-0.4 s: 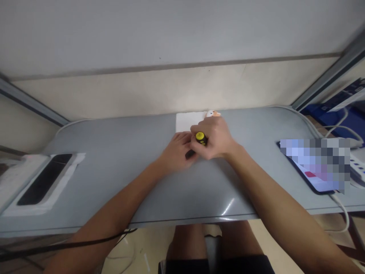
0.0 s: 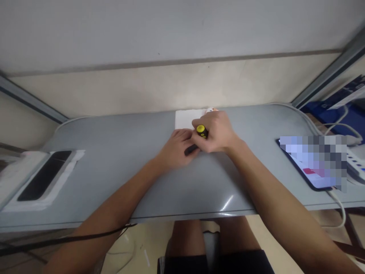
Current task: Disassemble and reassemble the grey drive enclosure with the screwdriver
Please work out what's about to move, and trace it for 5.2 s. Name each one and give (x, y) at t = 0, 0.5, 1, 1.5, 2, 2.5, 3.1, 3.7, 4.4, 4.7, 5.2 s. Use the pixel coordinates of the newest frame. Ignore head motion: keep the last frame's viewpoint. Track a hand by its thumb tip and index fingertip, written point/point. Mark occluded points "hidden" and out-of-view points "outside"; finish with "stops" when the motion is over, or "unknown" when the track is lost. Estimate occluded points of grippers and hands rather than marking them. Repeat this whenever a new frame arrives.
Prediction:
black and yellow screwdriver: (202, 133) (218, 124) (223, 113) (220, 115) (223, 118) (218, 124) (217, 124) (222, 116) (201, 116) (200, 116) (216, 115)
grey enclosure lid with red lettering: (194, 148) (203, 140) (199, 140) (199, 140) (201, 142) (196, 153) (194, 152) stops
drive enclosure base with green circuit board: (192, 151) (203, 143) (199, 143) (199, 143) (201, 145) (196, 155) (194, 155) stops
left hand: (197, 149)/(201, 144) (204, 151)/(204, 149) (181, 131)/(182, 133) (183, 125)/(183, 126) (195, 131)/(191, 131) (194, 146)/(204, 134) (187, 139)/(201, 138) (198, 136)/(200, 139) (179, 128)/(181, 126) (179, 126)/(181, 127) (178, 124)/(182, 125)
right hand: (196, 135)/(208, 135) (216, 105)/(219, 120) (228, 97)/(226, 110) (227, 102)/(224, 112) (226, 108)/(225, 116) (215, 113)/(218, 122) (216, 113)/(219, 122) (230, 99)/(226, 112) (206, 104)/(202, 114) (205, 105)/(201, 114) (221, 100)/(216, 112)

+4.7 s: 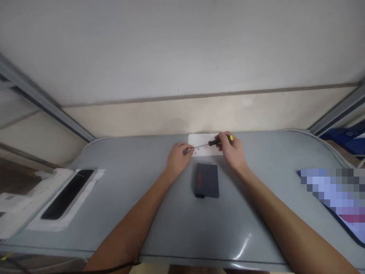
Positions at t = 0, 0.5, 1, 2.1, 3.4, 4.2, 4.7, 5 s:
black and yellow screwdriver: (214, 142) (231, 143) (233, 156) (238, 153) (233, 151) (239, 149) (238, 150) (229, 152)
grey enclosure lid with red lettering: (206, 180) (206, 180) (213, 178) (215, 167) (224, 164) (234, 168) stops
drive enclosure base with green circuit board: (206, 182) (206, 182) (213, 180) (215, 171) (205, 168) stops
left hand: (193, 149)/(194, 149) (192, 148)/(196, 148) (208, 166)/(214, 160) (218, 178)/(216, 161) (197, 164)/(213, 158) (197, 164)/(211, 161) stops
right hand: (220, 132)/(216, 140) (236, 129)/(231, 140) (228, 142)/(232, 153) (232, 141)/(242, 151) (229, 142)/(229, 151) (241, 137)/(243, 147) (239, 138)/(240, 147) (226, 141)/(231, 152)

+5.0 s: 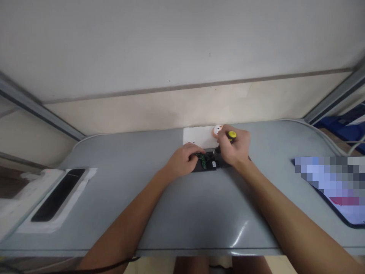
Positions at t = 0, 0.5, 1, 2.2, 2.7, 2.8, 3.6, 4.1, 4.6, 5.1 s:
black and yellow screwdriver: (224, 145) (223, 142) (216, 133) (219, 134) (220, 135) (220, 135) (223, 136) (221, 135) (222, 132) (221, 132)
left hand: (192, 157)/(206, 155) (200, 163)/(209, 162) (210, 167)/(210, 162) (212, 169)/(208, 164) (211, 169)/(209, 163) stops
right hand: (221, 133)/(226, 144) (219, 128)/(223, 136) (222, 118)/(214, 116) (237, 106)/(219, 125) (229, 109)/(223, 124) (230, 109)/(222, 124) (233, 107)/(226, 125) (235, 104)/(224, 123) (238, 102)/(222, 120) (234, 103)/(223, 120)

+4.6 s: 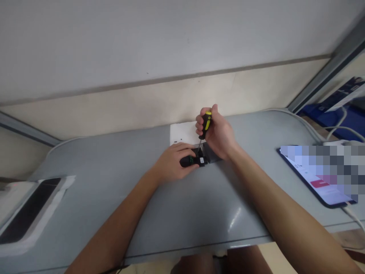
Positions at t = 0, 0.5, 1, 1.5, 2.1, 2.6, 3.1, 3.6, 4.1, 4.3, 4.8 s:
right hand: (219, 95)/(205, 115) (215, 96)/(206, 115) (211, 103)/(203, 114) (209, 102)/(203, 115) (213, 98)/(205, 115) (211, 100)/(202, 116) (212, 103)/(205, 114) (214, 101)/(204, 113) (215, 99)/(204, 114) (215, 99)/(207, 116) (206, 108)/(208, 118)

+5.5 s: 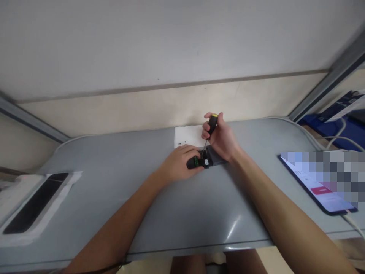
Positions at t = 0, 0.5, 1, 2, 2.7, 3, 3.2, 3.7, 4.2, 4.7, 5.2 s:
black and yellow screwdriver: (211, 128) (211, 128) (214, 126) (221, 126) (202, 135) (188, 132) (189, 130) (194, 132) stops
left hand: (203, 168)/(201, 161) (202, 165)/(204, 153) (199, 157)/(201, 157) (199, 140)/(200, 143) (181, 151)/(186, 156) stops
right hand: (224, 106)/(209, 118) (227, 103)/(211, 122) (227, 102)/(214, 120) (239, 107)/(226, 117) (215, 115)/(205, 127) (194, 111)/(186, 127) (202, 106)/(185, 121) (208, 106)/(196, 122) (213, 107)/(194, 124) (216, 107)/(195, 126) (216, 105)/(196, 127)

